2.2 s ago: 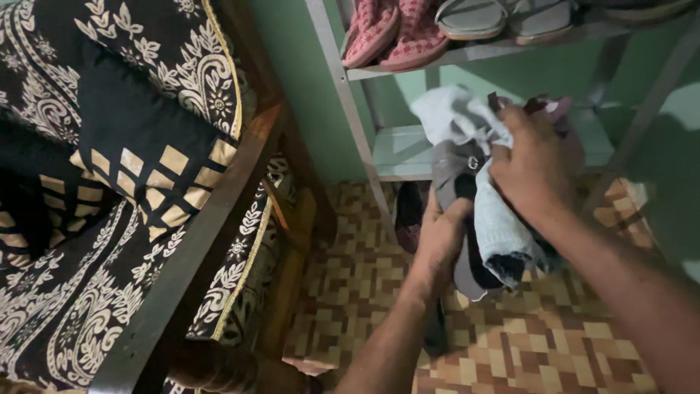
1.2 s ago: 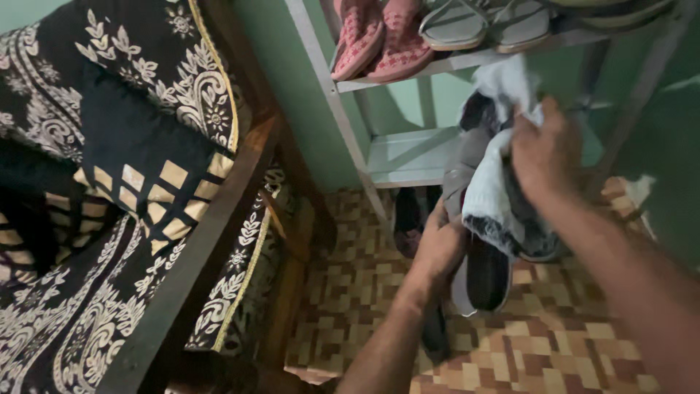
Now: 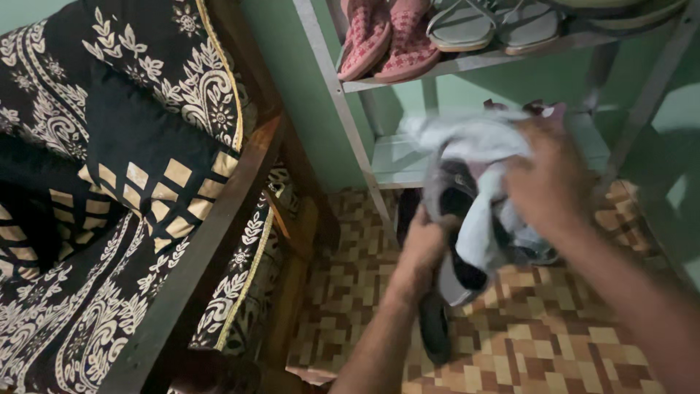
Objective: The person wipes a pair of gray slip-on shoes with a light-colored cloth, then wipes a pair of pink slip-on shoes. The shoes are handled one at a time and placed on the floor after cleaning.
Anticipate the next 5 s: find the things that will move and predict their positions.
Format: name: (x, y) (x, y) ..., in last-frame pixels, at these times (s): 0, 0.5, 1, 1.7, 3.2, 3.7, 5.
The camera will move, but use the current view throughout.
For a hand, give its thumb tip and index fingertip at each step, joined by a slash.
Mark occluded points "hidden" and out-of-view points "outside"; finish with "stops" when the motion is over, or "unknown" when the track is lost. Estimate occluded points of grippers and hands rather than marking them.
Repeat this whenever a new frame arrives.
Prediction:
light blue cloth: (487, 175) (494, 242) (496, 271) (511, 330) (495, 335) (510, 316) (563, 213)
gray slip-on shoe with buckle: (454, 224) (456, 221) (439, 219) (461, 276) (464, 301) (481, 319) (481, 319)
pink slip-on shoe with straps: (498, 107) (498, 107) (498, 107) (498, 107) (498, 107) (498, 107) (610, 114)
left hand: (458, 218)/(448, 197) (454, 202)/(457, 199) (430, 203)/(423, 199) (460, 278)/(427, 257) (475, 320)/(472, 313) (495, 253)/(495, 246) (521, 154)/(508, 155)
right hand: (507, 162)/(501, 132) (490, 167)/(466, 190) (476, 223)/(489, 245) (488, 291)/(495, 283) (485, 315)/(491, 308) (491, 278)/(498, 239) (563, 193)/(565, 162)

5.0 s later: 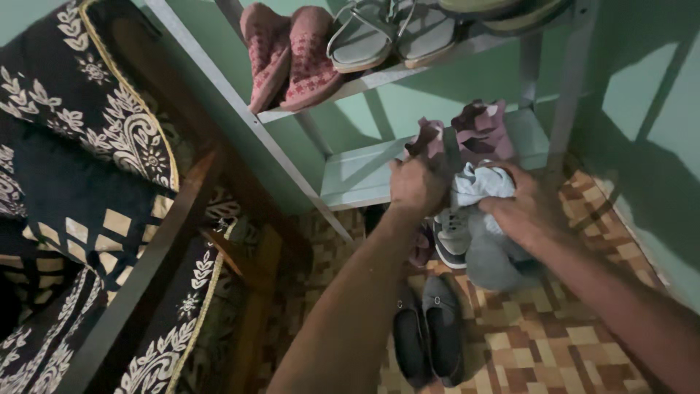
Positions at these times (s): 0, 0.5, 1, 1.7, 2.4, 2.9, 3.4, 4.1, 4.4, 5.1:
light blue cloth: (489, 224) (445, 223) (466, 237) (465, 240) (423, 229) (422, 213) (357, 251) (343, 237) (365, 229) (363, 256)
pink slip-on shoe with straps: (430, 153) (418, 174) (420, 210) (412, 226) (381, 244) (367, 231) (346, 250) (337, 255) (355, 218) (339, 259)
left hand: (447, 165)/(440, 165) (407, 157)/(407, 167) (392, 205)/(386, 207) (391, 214)/(394, 220) (346, 235)/(373, 222) (267, 227)/(350, 201) (271, 235)/(354, 204) (255, 231)/(338, 198) (270, 225)/(351, 191) (327, 222)/(355, 202)
right hand: (483, 204)/(486, 170) (415, 203)/(437, 168) (458, 207)/(472, 172) (454, 215)/(458, 173) (409, 215)/(403, 185) (405, 166)/(444, 140) (358, 232)/(335, 200) (355, 255)/(324, 221) (377, 213)/(378, 183) (382, 259)/(365, 226)

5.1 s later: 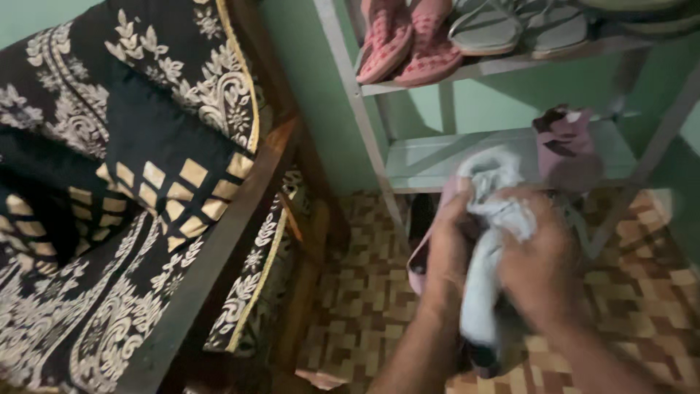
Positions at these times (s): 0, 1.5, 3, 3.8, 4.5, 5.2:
light blue cloth: (489, 224) (514, 180) (487, 201) (485, 197) (538, 189) (487, 194)
pink slip-on shoe with straps: (437, 230) (466, 234) (446, 180) (450, 185) (498, 183) (456, 172)
left hand: (464, 184)/(487, 171) (534, 241)/(533, 209) (400, 178)/(451, 165) (415, 181)/(450, 179) (522, 253)/(498, 234) (467, 200)/(483, 199)
right hand: (508, 230)/(500, 195) (526, 169)/(508, 142) (494, 227)/(497, 191) (476, 185)/(499, 167) (532, 154)/(551, 138) (495, 235)/(490, 202)

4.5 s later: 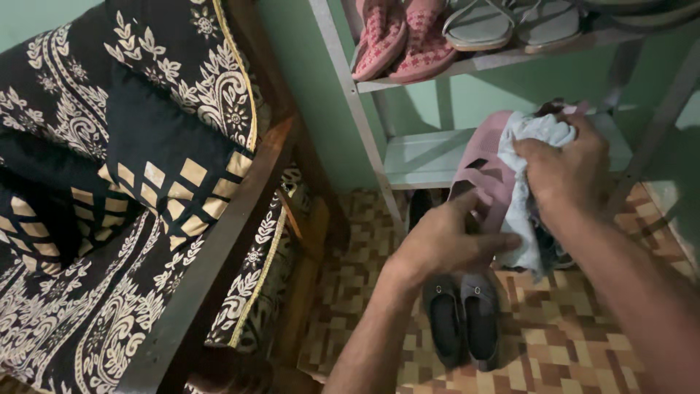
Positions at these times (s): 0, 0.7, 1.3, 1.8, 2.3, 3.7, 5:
light blue cloth: (525, 181) (472, 186) (469, 160) (465, 176) (482, 187) (516, 240) (496, 178)
pink slip-on shoe with straps: (485, 175) (444, 165) (439, 149) (447, 161) (456, 181) (424, 218) (428, 196)
left hand: (508, 244)/(486, 226) (455, 193)/(471, 192) (451, 183)/(463, 171) (454, 183)/(465, 164) (464, 177)/(478, 160) (486, 170)/(498, 172) (482, 172)/(494, 168)
right hand: (518, 146)/(537, 129) (481, 227)/(475, 194) (471, 178)/(473, 158) (476, 206)/(476, 175) (487, 217)/(497, 163) (493, 149)/(514, 159) (491, 165)/(508, 148)

